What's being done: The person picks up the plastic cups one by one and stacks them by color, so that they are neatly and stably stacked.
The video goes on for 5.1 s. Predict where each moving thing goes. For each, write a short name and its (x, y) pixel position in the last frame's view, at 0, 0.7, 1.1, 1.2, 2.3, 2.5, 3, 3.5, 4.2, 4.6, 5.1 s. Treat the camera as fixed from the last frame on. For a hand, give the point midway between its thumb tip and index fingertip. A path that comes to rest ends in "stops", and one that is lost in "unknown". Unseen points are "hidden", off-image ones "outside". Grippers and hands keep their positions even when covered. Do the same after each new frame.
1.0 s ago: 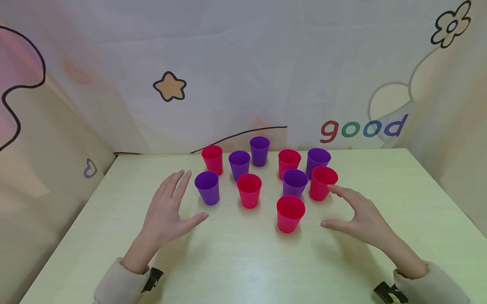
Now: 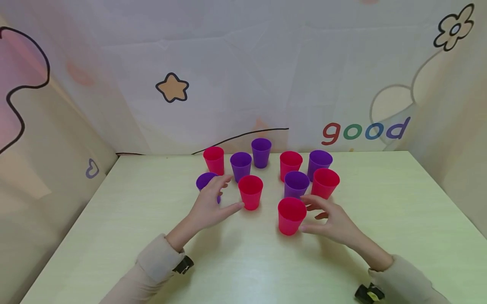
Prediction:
red plastic cup: (291, 216) (291, 216) (296, 218) (297, 219) (308, 229) (308, 229) (309, 229) (309, 229) (308, 233) (306, 239) (306, 241)
red plastic cup: (250, 193) (251, 193) (250, 193) (251, 193) (251, 192) (252, 192) (262, 192) (280, 195) (300, 199) (311, 208) (312, 214)
left hand: (241, 188) (254, 182) (255, 181) (255, 181) (255, 182) (256, 183) (266, 185) (283, 186) (301, 190) (312, 198) (313, 205)
right hand: (298, 208) (292, 207) (296, 209) (297, 209) (308, 218) stops

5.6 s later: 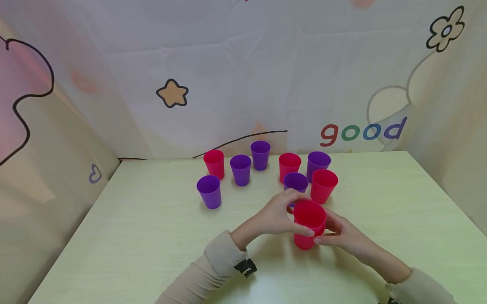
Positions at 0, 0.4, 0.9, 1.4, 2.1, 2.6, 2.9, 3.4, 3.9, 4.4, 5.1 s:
left hand: (310, 211) (311, 215) (311, 217) (301, 213) (276, 202) (257, 192) (247, 184) (234, 173) (224, 161) (217, 157) (216, 157)

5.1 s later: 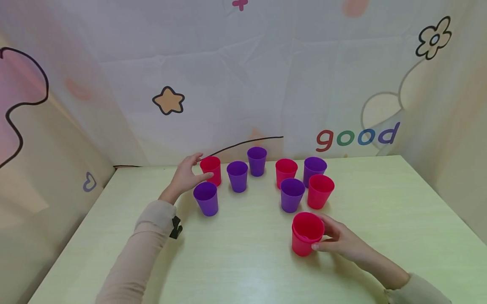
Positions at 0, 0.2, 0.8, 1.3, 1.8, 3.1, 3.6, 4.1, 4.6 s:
red plastic cup: (212, 170) (212, 170) (212, 170) (211, 170) (211, 170) (198, 169) (191, 171) (184, 173) (181, 173)
left hand: (213, 163) (213, 163) (214, 162) (214, 162) (215, 163) (204, 162) (196, 164) (189, 165) (185, 165)

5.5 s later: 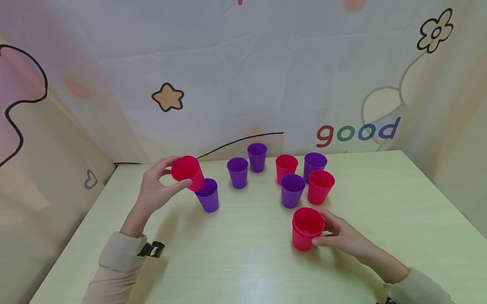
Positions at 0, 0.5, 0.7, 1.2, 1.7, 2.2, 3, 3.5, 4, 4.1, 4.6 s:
red plastic cup: (188, 173) (195, 176) (197, 178) (205, 181) (214, 186) (226, 193) (250, 204) (268, 205) (284, 201) (287, 201) (302, 204)
left hand: (192, 168) (198, 172) (200, 173) (208, 178) (217, 183) (229, 190) (251, 200) (268, 200) (283, 196) (285, 196) (299, 198)

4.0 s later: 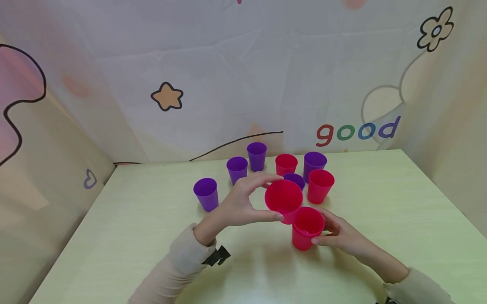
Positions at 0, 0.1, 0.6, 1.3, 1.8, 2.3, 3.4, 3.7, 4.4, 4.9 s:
red plastic cup: (284, 200) (287, 201) (302, 203) (308, 209) (308, 211) (309, 215) stops
left hand: (283, 195) (285, 195) (299, 198) (306, 201) (306, 204) (307, 208) (301, 200) (292, 189) (282, 167) (279, 157)

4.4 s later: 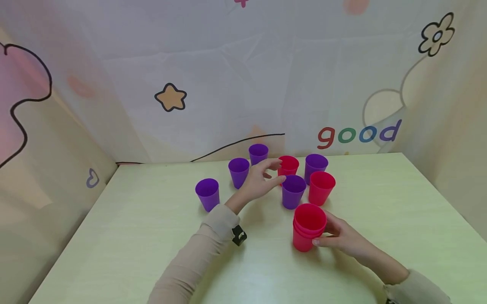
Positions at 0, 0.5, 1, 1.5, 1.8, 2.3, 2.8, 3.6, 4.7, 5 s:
left hand: (283, 168) (280, 159) (282, 157) (283, 160) (285, 160) (287, 161) (287, 162) (287, 161) (286, 156) (285, 154)

